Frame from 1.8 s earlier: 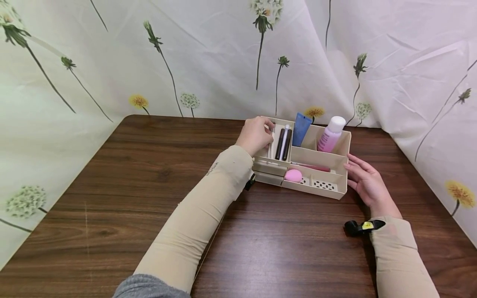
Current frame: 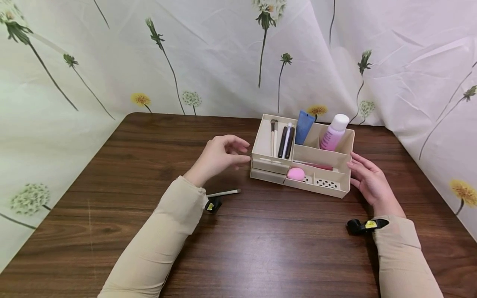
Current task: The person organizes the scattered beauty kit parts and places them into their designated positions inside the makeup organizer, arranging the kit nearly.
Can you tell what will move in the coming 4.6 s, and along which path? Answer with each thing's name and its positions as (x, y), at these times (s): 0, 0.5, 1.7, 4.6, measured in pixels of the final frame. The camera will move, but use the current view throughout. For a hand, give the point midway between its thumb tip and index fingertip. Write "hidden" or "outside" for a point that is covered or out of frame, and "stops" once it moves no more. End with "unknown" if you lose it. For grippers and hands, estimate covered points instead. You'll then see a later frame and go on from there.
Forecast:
thin white makeup brush with small tip: (218, 195) (218, 195) (216, 195) (228, 168)
left hand: (240, 153) (226, 168) (220, 187) (225, 156)

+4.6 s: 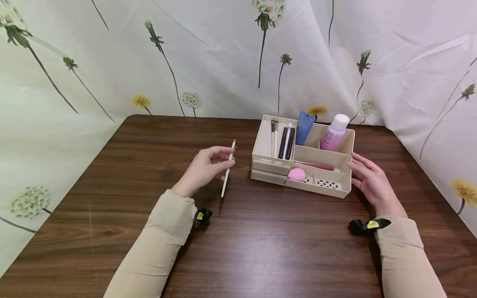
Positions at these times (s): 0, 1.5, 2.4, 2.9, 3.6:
thin white makeup brush with small tip: (228, 169) (265, 138) stops
left hand: (225, 157) (262, 127) stops

